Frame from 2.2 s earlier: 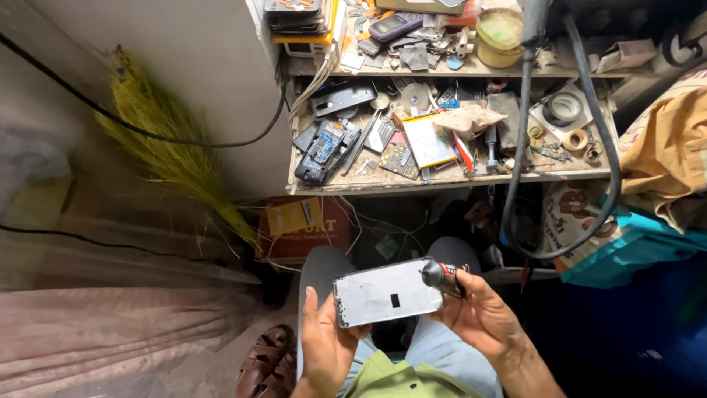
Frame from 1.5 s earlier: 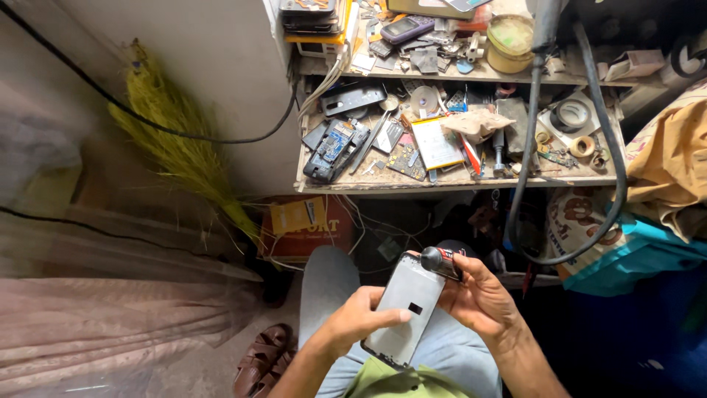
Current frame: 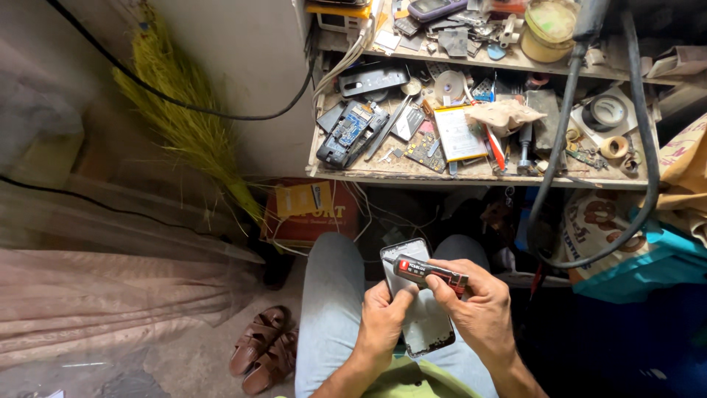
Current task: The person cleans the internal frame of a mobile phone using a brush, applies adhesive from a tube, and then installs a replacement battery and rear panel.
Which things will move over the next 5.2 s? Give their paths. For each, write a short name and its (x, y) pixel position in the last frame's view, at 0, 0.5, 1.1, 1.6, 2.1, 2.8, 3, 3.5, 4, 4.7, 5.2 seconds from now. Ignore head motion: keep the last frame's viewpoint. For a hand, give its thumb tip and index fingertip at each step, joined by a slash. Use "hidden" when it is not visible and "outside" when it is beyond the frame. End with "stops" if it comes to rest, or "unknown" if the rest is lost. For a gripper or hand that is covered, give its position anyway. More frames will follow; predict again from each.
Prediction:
silver phone frame: (419, 298) (420, 300) (421, 300) (421, 299) (421, 298) (417, 294) (417, 295) (400, 292) (337, 288) (310, 272) (375, 258)
black and red glue tube: (429, 273) (429, 273) (432, 269) (435, 268) (441, 266) (458, 258) (465, 257) (478, 252) (492, 127) outside hidden
left hand: (413, 288)/(420, 293) (415, 289)/(423, 291) (416, 291)/(427, 289) (418, 290)/(428, 288) (416, 288)/(427, 287) (412, 284)/(422, 282) (413, 283)/(423, 279) (396, 284)/(403, 278) (330, 293)/(336, 290) (296, 276)/(297, 274) (367, 259)/(372, 259)
right hand: (431, 280)/(429, 265) (432, 279)/(430, 265) (434, 277)/(433, 263) (436, 274)/(437, 259) (439, 273)/(442, 256) (457, 265)/(462, 250) (463, 263)/(468, 247) (494, 263)/(486, 249) (489, 135)/(485, 109) outside (611, 94)/(612, 96)

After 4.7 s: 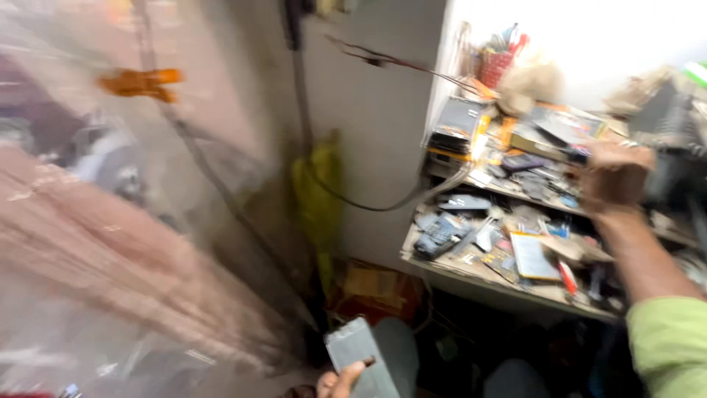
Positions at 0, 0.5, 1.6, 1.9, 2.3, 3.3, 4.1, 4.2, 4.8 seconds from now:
silver phone frame: (362, 365) (425, 372) (417, 371) (390, 359) (478, 303) (503, 239) (500, 245) stops
black and red glue tube: (597, 155) hidden (532, 275) (619, 268) (624, 178) (630, 187) (534, 337) (541, 329) (595, 245)
phone display panel with orange flex cable: (566, 126) hidden (409, 286) (498, 223) (593, 144) (575, 144) stops
left hand: (349, 364)/(350, 362) (418, 371)/(422, 372) (405, 361)/(412, 366) (382, 346)/(382, 347) (477, 289)/(480, 284) (511, 247)/(483, 222) (467, 307)/(471, 291) (454, 314)/(463, 304) (441, 322)/(453, 312)
right hand: (580, 154)/(584, 158) (664, 262)/(665, 264) (486, 289)/(493, 274) (562, 257)/(572, 251) (615, 172)/(619, 164) (592, 189)/(607, 180) (511, 338)/(514, 325) (525, 334)/(523, 315) (586, 250)/(596, 236)

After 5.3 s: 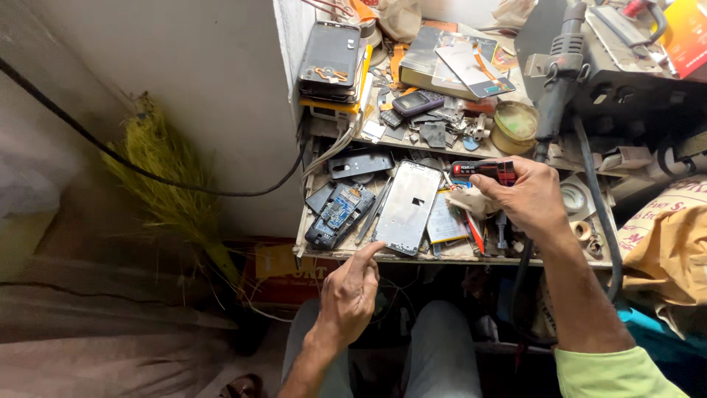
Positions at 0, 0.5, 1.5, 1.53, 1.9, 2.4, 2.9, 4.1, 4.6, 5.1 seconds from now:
black and red glue tube: (484, 170) (482, 171) (400, 323) (399, 323) (401, 326) (402, 329) (403, 331) (408, 334) stops
small black glue cap: hidden hidden (337, 318) (336, 320) (340, 326) (341, 333) (343, 337) (342, 345) stops
left hand: (369, 267)/(379, 241) (369, 266)/(370, 244) (324, 320)/(343, 306) (324, 321)/(343, 307) (331, 328)/(350, 313) (331, 333)/(350, 319) (332, 333)/(352, 321) (334, 343)/(350, 330) stops
right hand: (477, 178)/(483, 172) (474, 181)/(483, 177) (413, 333)/(392, 314) (413, 334)/(392, 315) (414, 335)/(392, 321) (416, 338)/(394, 325) (417, 341)/(394, 323) (418, 346)/(399, 324) (417, 345)/(397, 331) (417, 346)/(397, 332)

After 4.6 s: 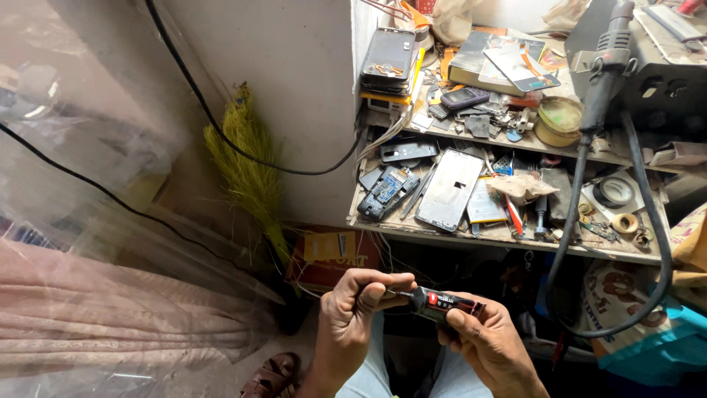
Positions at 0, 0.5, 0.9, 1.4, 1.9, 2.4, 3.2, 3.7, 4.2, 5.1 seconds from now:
black and red glue tube: (446, 304) (447, 305) (447, 305) (445, 311) (445, 314) (446, 313) (447, 311) (446, 311) (450, 315) (576, 279)
small black glue cap: (387, 291) (386, 291) (387, 291) (382, 293) (382, 296) (383, 296) (383, 296) (383, 297) (407, 300) (578, 236)
left hand: (378, 286)/(392, 281) (378, 287)/(392, 282) (379, 287)/(392, 282) (377, 290)/(391, 285) (376, 289)/(389, 286) (372, 290)/(387, 286) (374, 293)/(388, 288) (377, 293)/(388, 287) (412, 299)/(411, 276) (378, 333)/(380, 318)
right hand: (455, 312)/(436, 302) (455, 313)/(436, 303) (455, 315)/(437, 303) (450, 324)/(439, 301) (447, 324)/(436, 303) (451, 324)/(437, 304) (453, 323)/(438, 304) (452, 321)/(436, 306) (452, 318)/(437, 304) (603, 271)/(550, 250)

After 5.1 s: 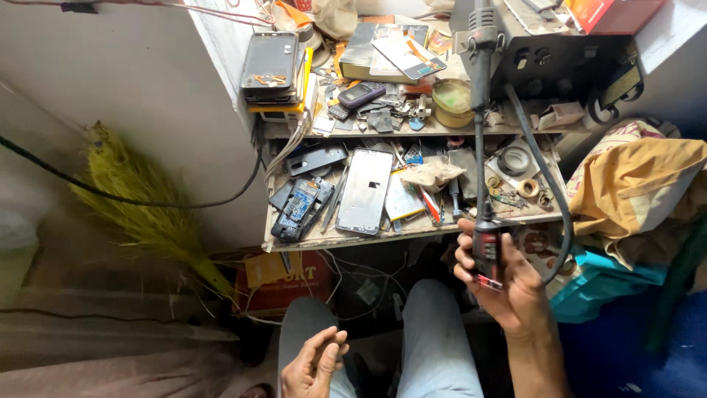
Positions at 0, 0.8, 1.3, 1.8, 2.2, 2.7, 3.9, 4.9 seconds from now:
black and red glue tube: (487, 254) (512, 250) (516, 174) (511, 178) (507, 182) (502, 187) stops
phone display panel with orange flex cable: (409, 56) (409, 56) (409, 56) (409, 56) (405, 56) (372, 167) (482, 280) (482, 275)
small black glue cap: (486, 210) (521, 208) hidden hidden hidden hidden hidden hidden
left hand: (333, 346)/(332, 330) (344, 344)/(342, 322) (354, 309)/(343, 285) (349, 299)/(342, 276) (343, 318)/(331, 296) (337, 287)/(317, 247) (389, 243)/(327, 202) (393, 232)/(333, 182)
right hand: (511, 238)/(466, 227) (523, 241)/(494, 224) (497, 173)/(528, 161) (429, 100)/(449, 83) (402, 82)/(439, 38) (405, 213)/(414, 158) (522, 297)/(463, 275) (522, 293)/(466, 269)

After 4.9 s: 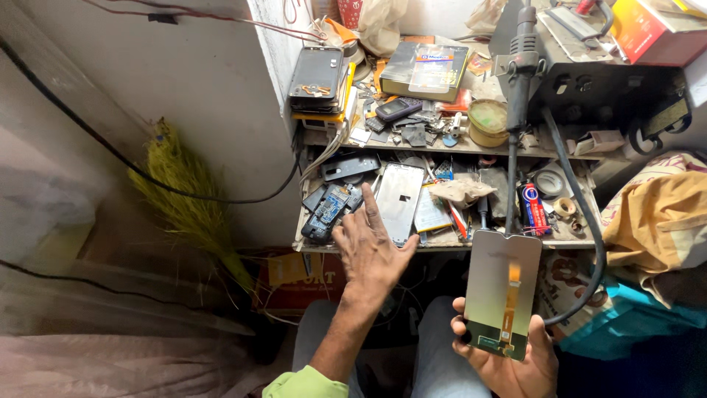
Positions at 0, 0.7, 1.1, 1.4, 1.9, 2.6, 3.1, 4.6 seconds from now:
silver phone frame: (397, 203) (375, 220) (377, 249) (381, 266) (384, 276) (396, 291) (397, 292) (369, 333)
phone display panel with orange flex cable: (502, 294) (521, 277) (491, 230) (441, 258) (423, 272) (408, 287) (404, 292) (369, 331)
left hand: (413, 242)/(359, 187) (371, 247)/(286, 184) (361, 279)/(279, 199) (365, 297)/(287, 210) (373, 313)/(295, 214) (377, 335)/(299, 224) (374, 344)/(304, 229) (331, 336)/(336, 331)
right hand: (542, 317)/(485, 287) (544, 318)/(496, 271) (499, 294)/(500, 225) (453, 307)/(464, 227) (437, 318)/(446, 229) (425, 335)/(433, 236) (422, 338)/(431, 237) (421, 329)/(405, 321)

